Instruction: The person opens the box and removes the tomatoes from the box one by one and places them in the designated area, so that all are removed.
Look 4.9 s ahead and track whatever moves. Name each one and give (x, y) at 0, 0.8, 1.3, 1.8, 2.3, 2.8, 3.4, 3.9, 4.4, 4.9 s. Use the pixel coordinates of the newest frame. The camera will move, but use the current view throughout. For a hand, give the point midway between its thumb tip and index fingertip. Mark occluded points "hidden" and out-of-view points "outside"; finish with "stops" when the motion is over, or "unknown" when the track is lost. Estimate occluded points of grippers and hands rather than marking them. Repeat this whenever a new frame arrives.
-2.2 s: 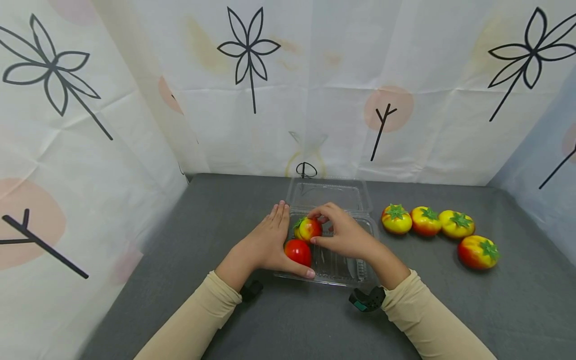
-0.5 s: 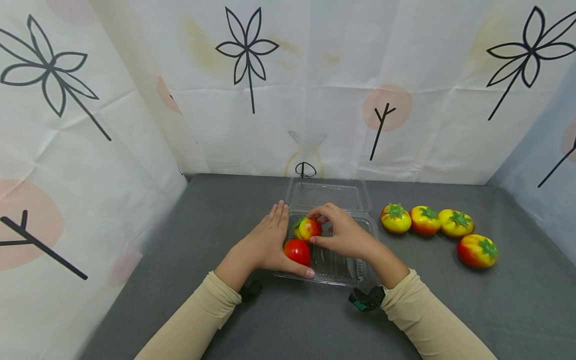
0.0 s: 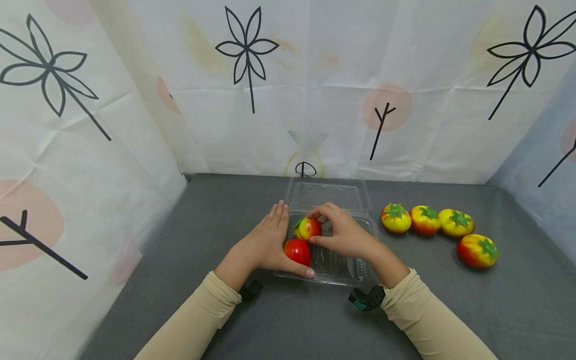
yellow-red tomato with green stem: (308, 229) (310, 227) (311, 225) (319, 217) (348, 210) (387, 214) (408, 217) (429, 222) (436, 226) (438, 230)
right hand: (308, 230) (310, 228) (312, 225) (322, 217) (356, 212) (397, 217) (420, 217) (437, 220) (443, 224) (445, 227)

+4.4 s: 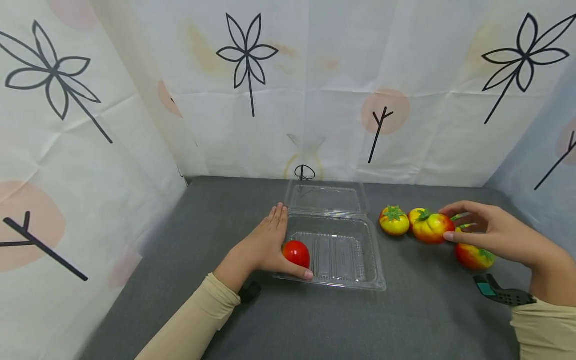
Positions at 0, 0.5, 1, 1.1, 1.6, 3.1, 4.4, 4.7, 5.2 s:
yellow-red tomato with green stem: (433, 228) (435, 231) (434, 236) (434, 238) (435, 240) (434, 246) (435, 250) stops
right hand: (440, 226) (442, 229) (442, 233) (441, 233) (441, 235) (440, 241) stops

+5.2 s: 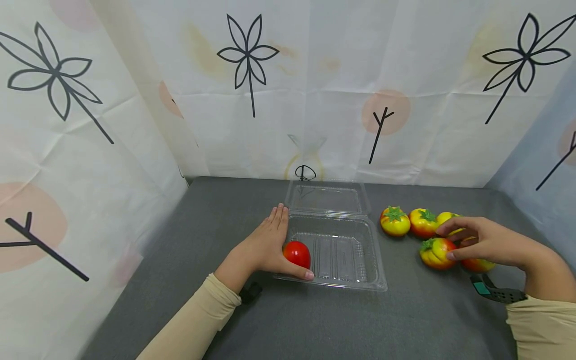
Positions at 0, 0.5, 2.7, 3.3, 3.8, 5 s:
yellow-red tomato with green stem: (438, 253) (442, 257) (455, 273) stops
right hand: (444, 244) (443, 245) (426, 239) (415, 237) (403, 237) (373, 240)

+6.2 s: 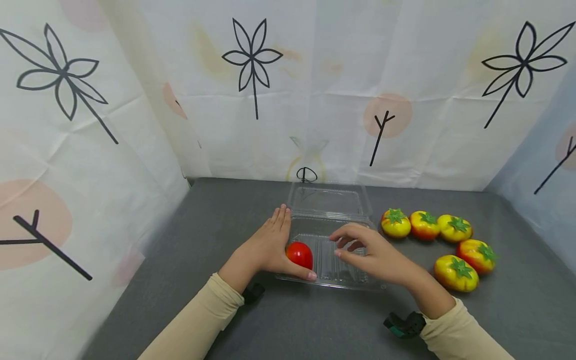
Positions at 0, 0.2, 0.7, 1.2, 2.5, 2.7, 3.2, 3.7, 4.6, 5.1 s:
mostly red tomato: (299, 256) (299, 256) (299, 256) (299, 255) (303, 256) (303, 256) (303, 256) (304, 257) (320, 241) (342, 226)
right hand: (331, 249) (321, 251) (306, 254) (304, 252) (304, 256) (304, 256) (304, 257) (304, 257) (324, 237) (348, 223)

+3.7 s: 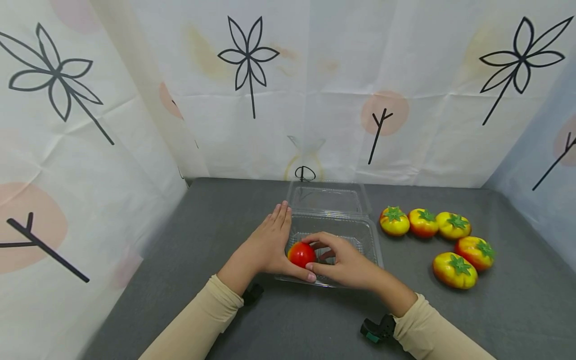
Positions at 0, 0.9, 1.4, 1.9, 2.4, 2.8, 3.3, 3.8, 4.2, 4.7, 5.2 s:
mostly red tomato: (302, 256) (318, 240) (340, 225) (373, 223) (390, 225) (402, 228) (411, 234) (412, 240) (411, 244) (408, 248) (408, 250)
right hand: (302, 256) (322, 236) (346, 222) (380, 220) (398, 222) (411, 223) (418, 229) (417, 235) (416, 240) (413, 242) (412, 244)

